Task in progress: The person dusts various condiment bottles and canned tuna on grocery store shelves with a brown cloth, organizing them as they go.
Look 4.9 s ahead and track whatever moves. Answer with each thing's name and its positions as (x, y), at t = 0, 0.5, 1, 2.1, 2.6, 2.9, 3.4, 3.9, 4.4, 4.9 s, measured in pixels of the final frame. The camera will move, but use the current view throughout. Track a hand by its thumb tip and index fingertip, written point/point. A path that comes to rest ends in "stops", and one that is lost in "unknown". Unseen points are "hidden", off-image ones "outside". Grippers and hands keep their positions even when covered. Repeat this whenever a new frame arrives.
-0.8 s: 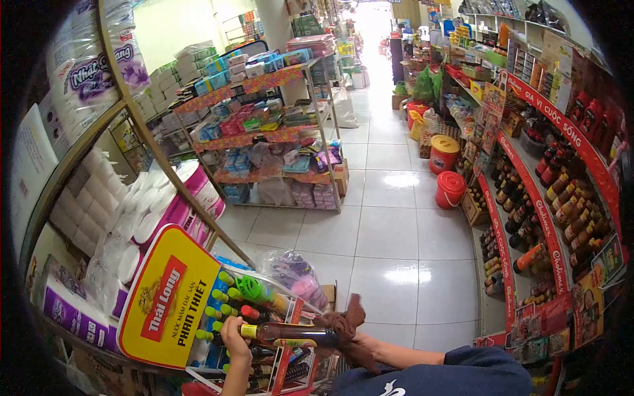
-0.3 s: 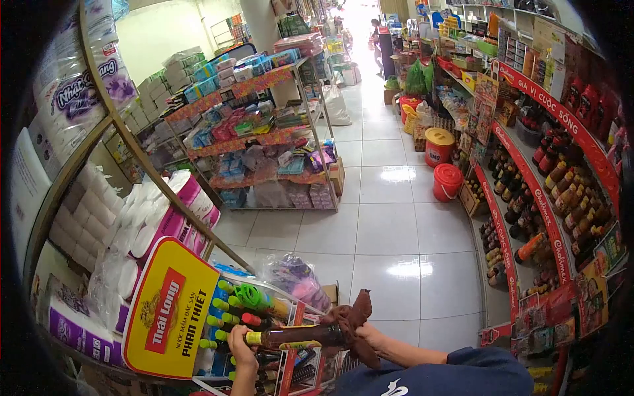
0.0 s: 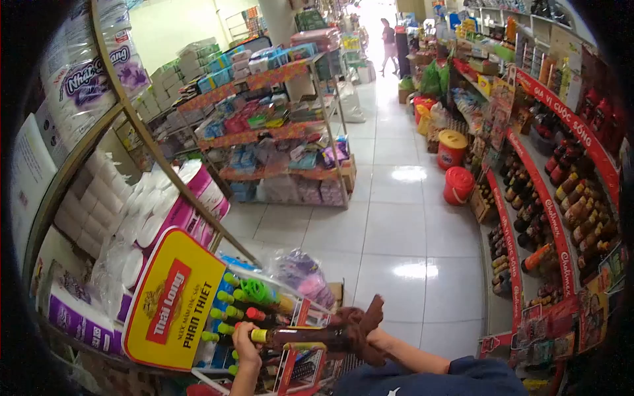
dark sauce bottle with yellow-green cap: (304, 339) (312, 337) (320, 358) (327, 371) (329, 348) (342, 354) (315, 379) (335, 373) (324, 355) (313, 363)
brown cloth: (363, 329) (367, 329) (349, 341) (351, 366) (365, 325) (377, 320) (313, 358) (357, 351) (349, 327) (324, 346)
left hand: (246, 322)/(253, 331) (262, 329)/(265, 338) (308, 363)/(294, 363) (304, 371)/(297, 370) (277, 348)/(281, 354) (315, 370)/(311, 371) (321, 390)/(316, 375) (312, 387)/(305, 375) (319, 375)/(314, 370) (316, 380)/(307, 374)
right hand: (350, 323)/(340, 315) (359, 323)/(344, 319) (337, 338)/(328, 340) (344, 352)/(331, 360) (360, 328)/(354, 324) (370, 326)/(366, 320) (312, 361)/(317, 358) (352, 351)/(337, 353) (343, 333)/(338, 332) (327, 337)/(316, 331)

